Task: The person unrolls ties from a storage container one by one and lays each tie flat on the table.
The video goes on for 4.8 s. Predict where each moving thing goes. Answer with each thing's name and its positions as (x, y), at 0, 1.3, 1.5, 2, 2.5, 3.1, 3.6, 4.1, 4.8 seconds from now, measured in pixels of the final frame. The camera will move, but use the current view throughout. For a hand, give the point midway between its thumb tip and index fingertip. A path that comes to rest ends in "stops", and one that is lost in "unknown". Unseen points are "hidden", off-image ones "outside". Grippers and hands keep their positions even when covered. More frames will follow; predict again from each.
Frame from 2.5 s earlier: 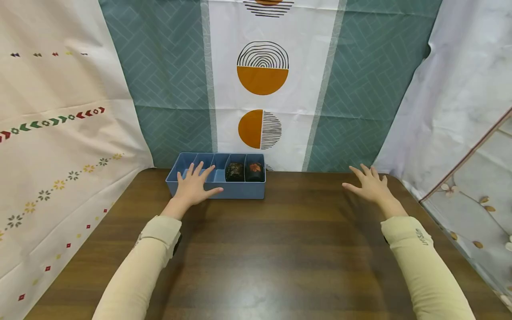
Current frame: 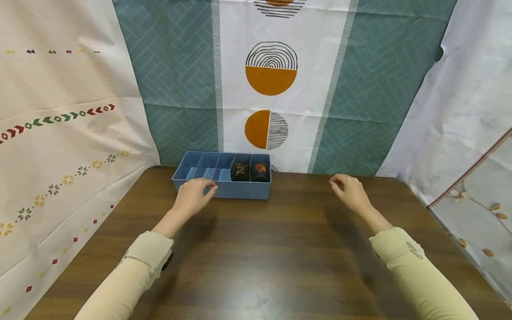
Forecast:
left hand: (214, 188) (191, 179) (195, 175) (204, 172) (208, 169) (215, 170) stops
right hand: (329, 183) (288, 193) (283, 194) (269, 192) (253, 193) (245, 184) (240, 173) (240, 166) (230, 173)

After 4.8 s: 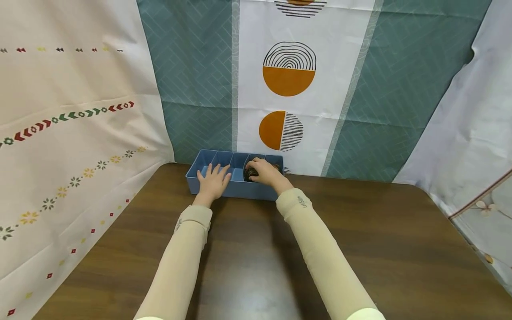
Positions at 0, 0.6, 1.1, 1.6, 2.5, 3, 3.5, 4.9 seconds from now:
right hand: (244, 173) (244, 173) (246, 174) (247, 174) (247, 176) (248, 176) (249, 173) (258, 169)

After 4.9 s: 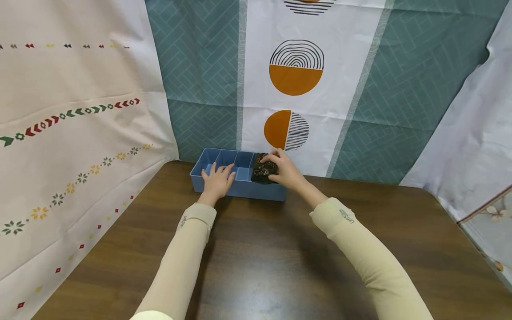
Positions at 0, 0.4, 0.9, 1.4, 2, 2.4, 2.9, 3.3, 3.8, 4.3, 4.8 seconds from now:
dark floral patterned tie: (264, 169) (272, 175) (283, 186) (288, 196) (292, 204) (294, 212) (293, 220) (291, 222) stops
right hand: (262, 169) (270, 174) (283, 185) (290, 195) (294, 203) (296, 211) (295, 218) (292, 221) stops

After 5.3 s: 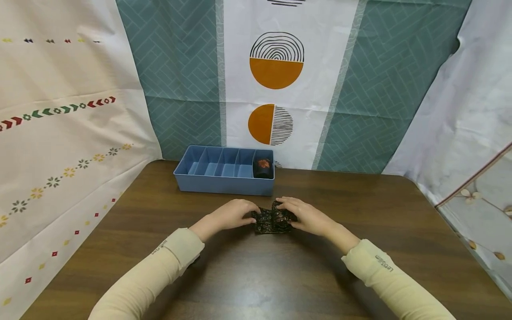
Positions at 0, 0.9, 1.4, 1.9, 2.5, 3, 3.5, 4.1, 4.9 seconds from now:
left hand: (257, 218) (268, 226) (266, 226) (260, 227) (256, 226) (256, 226) (256, 226) (254, 226) (244, 224)
right hand: (281, 216) (284, 222) (279, 224) (276, 222) (281, 221) (284, 220) (290, 221) stops

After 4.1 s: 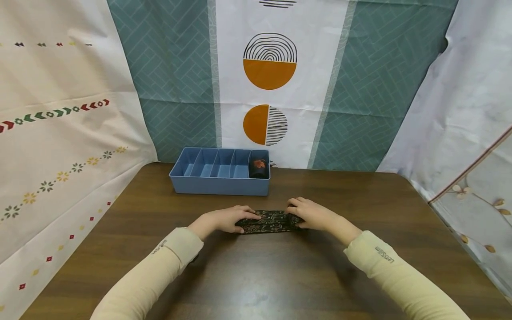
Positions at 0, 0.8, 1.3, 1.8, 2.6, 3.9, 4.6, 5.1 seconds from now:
left hand: (251, 226) (240, 224) (246, 221) (267, 226) (265, 224) (266, 225) (262, 224) (253, 223)
right hand: (289, 221) (289, 220) (288, 220) (291, 220) (295, 222) (304, 220) stops

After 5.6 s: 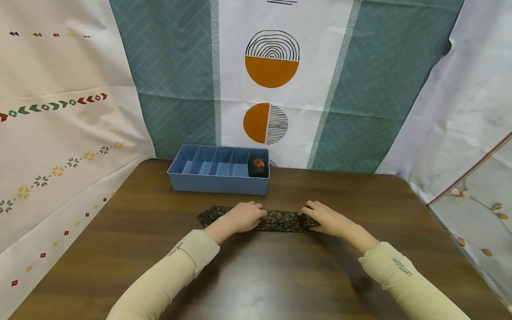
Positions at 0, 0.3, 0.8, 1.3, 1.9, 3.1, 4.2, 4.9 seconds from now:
dark floral patterned tie: (262, 221) (253, 219) (254, 218) (254, 218) (252, 218) (249, 218) stops
left hand: (261, 221) (284, 227) (290, 231) (288, 230) unknown
right hand: (302, 224) (303, 223) (306, 225) (305, 224) (308, 224) (309, 222) (313, 222) (314, 223)

